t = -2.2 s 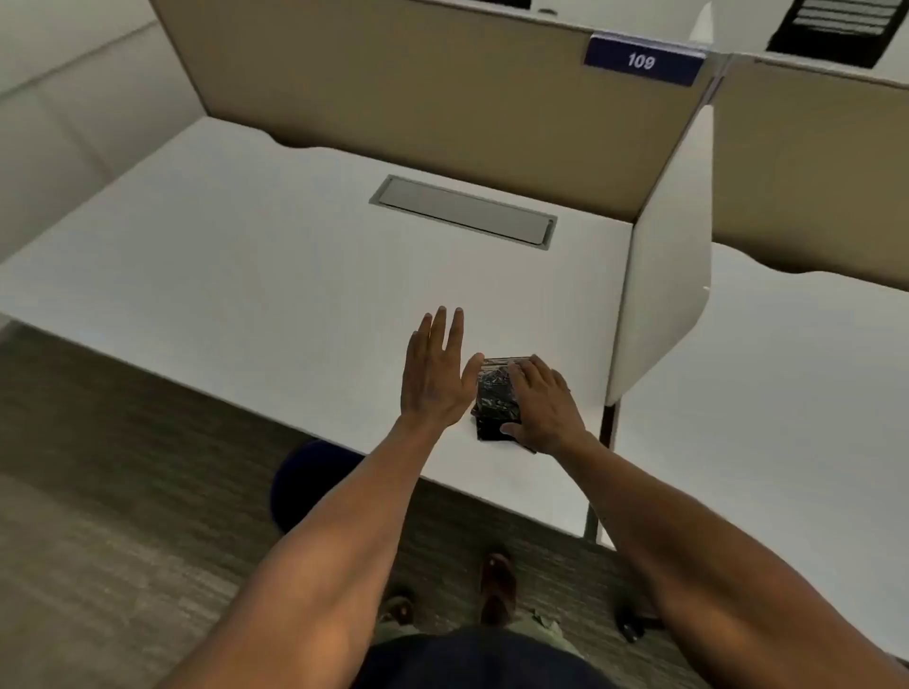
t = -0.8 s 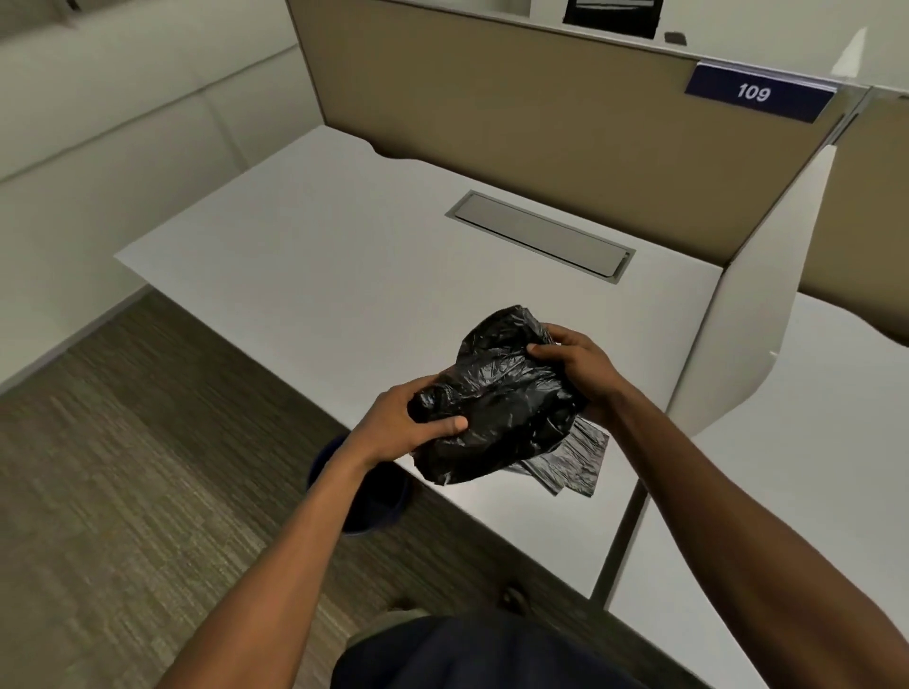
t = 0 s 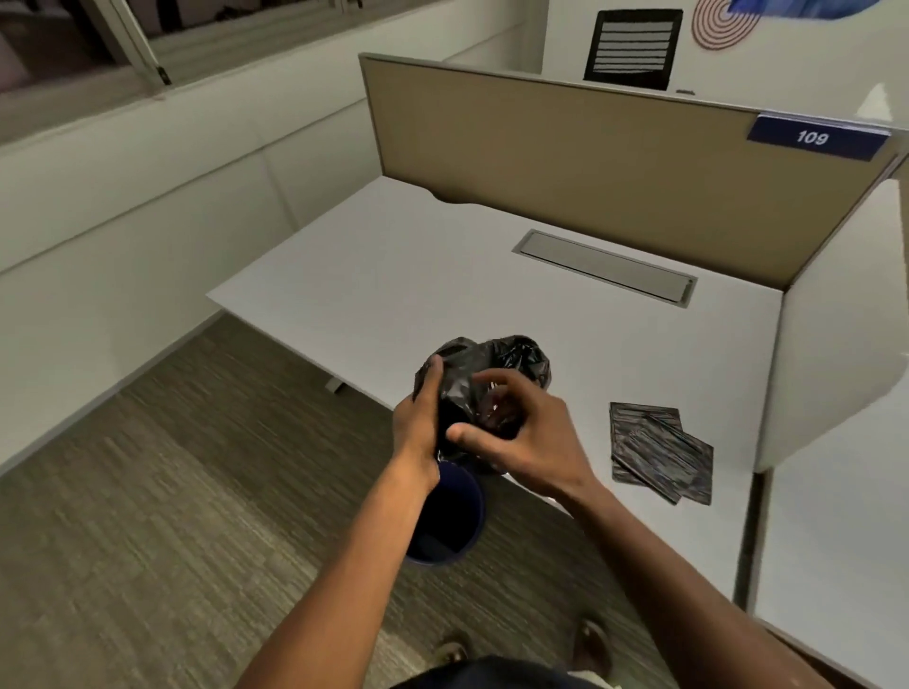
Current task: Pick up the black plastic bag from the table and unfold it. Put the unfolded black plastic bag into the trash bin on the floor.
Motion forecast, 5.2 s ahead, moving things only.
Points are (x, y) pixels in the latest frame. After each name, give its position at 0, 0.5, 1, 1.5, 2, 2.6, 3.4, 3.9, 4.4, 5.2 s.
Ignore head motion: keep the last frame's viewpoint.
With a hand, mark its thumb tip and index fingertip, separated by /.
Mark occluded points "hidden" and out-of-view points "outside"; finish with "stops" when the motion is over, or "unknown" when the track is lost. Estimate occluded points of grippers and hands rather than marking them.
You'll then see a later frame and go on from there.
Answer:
black plastic bag: (483, 386) (442, 420) (425, 495) (395, 499) (296, 545) (246, 492) (284, 550) (271, 502) (323, 478) (297, 499)
left hand: (446, 358)/(462, 383) (393, 464)/(385, 406) (417, 522)/(345, 419) (346, 574)/(332, 539) (216, 474)/(283, 462) (200, 448)/(143, 390) (249, 518)/(273, 497) (207, 441)/(200, 425) (243, 469)/(245, 472) (204, 501)/(187, 479)
right hand: (453, 428)/(473, 383) (493, 391)/(477, 392) (466, 405)/(454, 403) (518, 409)/(499, 435) (319, 462)/(300, 472) (321, 497)/(324, 492) (352, 524)/(341, 515) (393, 471)/(343, 458) (362, 588)/(359, 561) (406, 548)/(394, 543)

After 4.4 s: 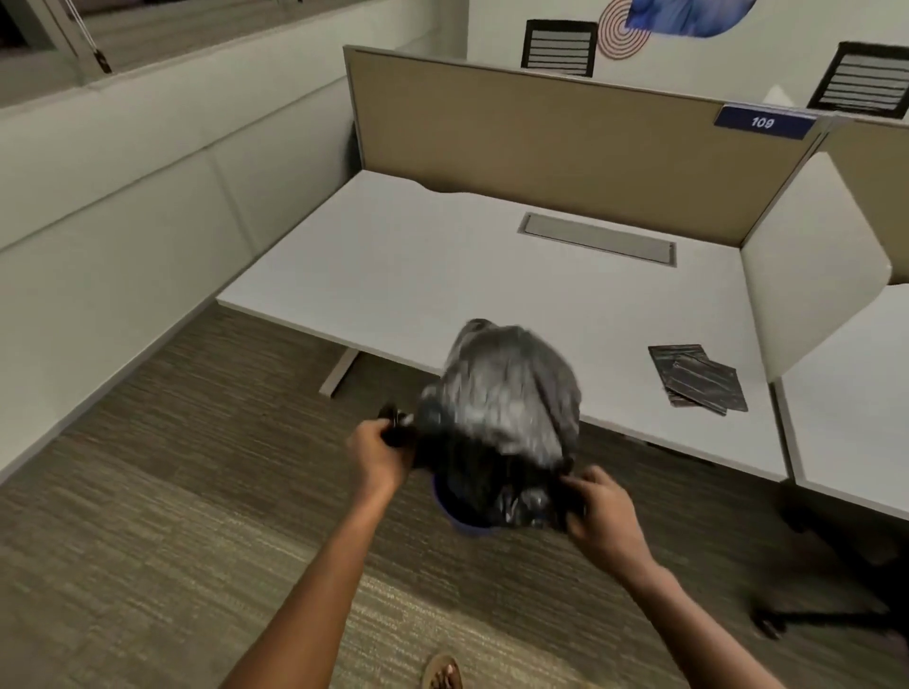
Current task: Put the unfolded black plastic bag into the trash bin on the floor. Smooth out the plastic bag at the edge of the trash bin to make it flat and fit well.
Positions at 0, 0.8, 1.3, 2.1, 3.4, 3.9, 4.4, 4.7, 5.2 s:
black plastic bag: (497, 423) (463, 452) (470, 528) (491, 471) (501, 469) (472, 479) (484, 455) (484, 445) (482, 477)
left hand: (410, 432)/(413, 434) (357, 477)/(323, 462) (374, 465)/(387, 462) (469, 467)/(463, 398) (449, 438)/(447, 418) (430, 479)/(424, 453) (429, 448)/(434, 431) (428, 452)/(439, 424) (438, 504)/(440, 483)
right hand: (563, 507)/(551, 487) (590, 467)/(579, 464) (575, 483)/(565, 483) (567, 456)/(567, 471) (548, 448)/(543, 442) (512, 468)/(506, 464) (519, 419)/(528, 411) (512, 415)/(516, 412) (514, 465)/(510, 464)

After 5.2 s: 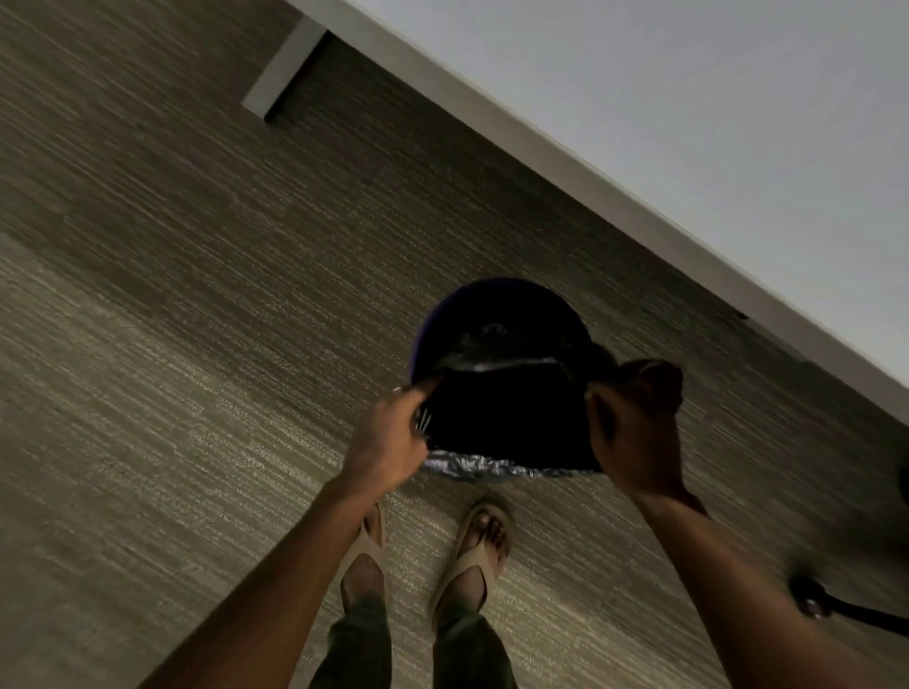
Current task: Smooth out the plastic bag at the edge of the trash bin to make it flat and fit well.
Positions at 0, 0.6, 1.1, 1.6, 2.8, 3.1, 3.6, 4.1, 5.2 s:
black plastic bag: (514, 405) (511, 367) (497, 342) (495, 350) (503, 374) stops
round blue trash bin: (500, 341) (500, 341) (500, 341) (500, 341) (500, 341) (500, 341) (500, 341) (500, 341) (504, 378)
left hand: (410, 432)/(424, 385) (431, 333)/(434, 310) (422, 313)/(426, 299) (415, 346)/(419, 316) (432, 456)/(434, 435) (430, 459)/(430, 443) (450, 456)/(439, 454) (439, 469)/(426, 459) (419, 380)/(419, 382)
right hand: (593, 402)/(585, 397) (601, 298)/(595, 296) (547, 283)/(548, 276) (556, 285)/(575, 290) (578, 438)/(580, 416) (569, 450)/(584, 421) (570, 445)/(583, 426) (556, 436)/(575, 414) (588, 362)/(586, 363)

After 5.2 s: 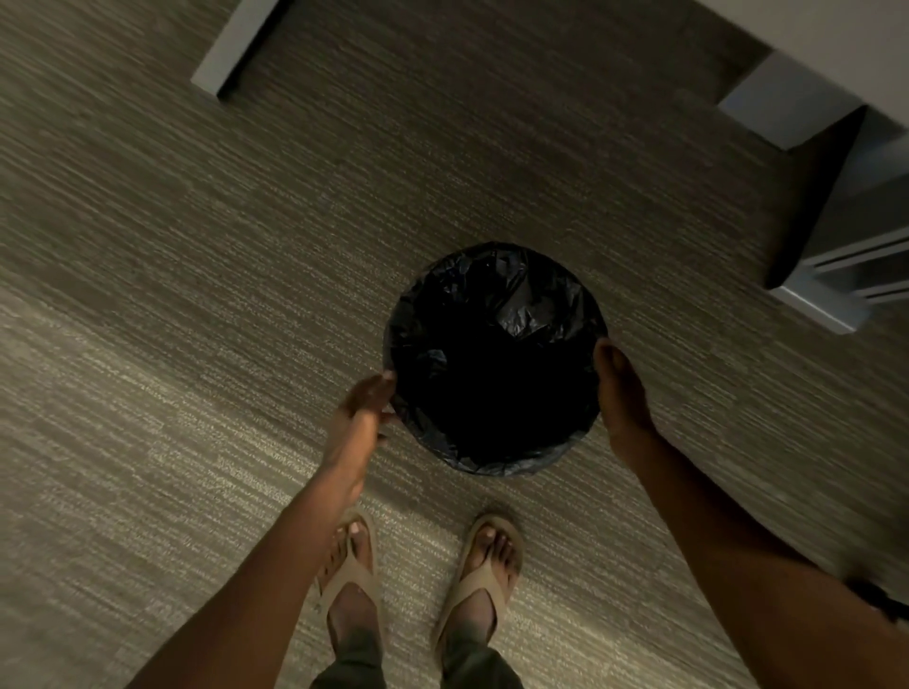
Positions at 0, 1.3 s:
black plastic bag: (496, 358) (343, 222)
round blue trash bin: (496, 361) (291, 215)
left hand: (392, 371)/(397, 376) (266, 310)/(260, 302)
right hand: (601, 340)/(597, 343) (441, 277)/(457, 267)

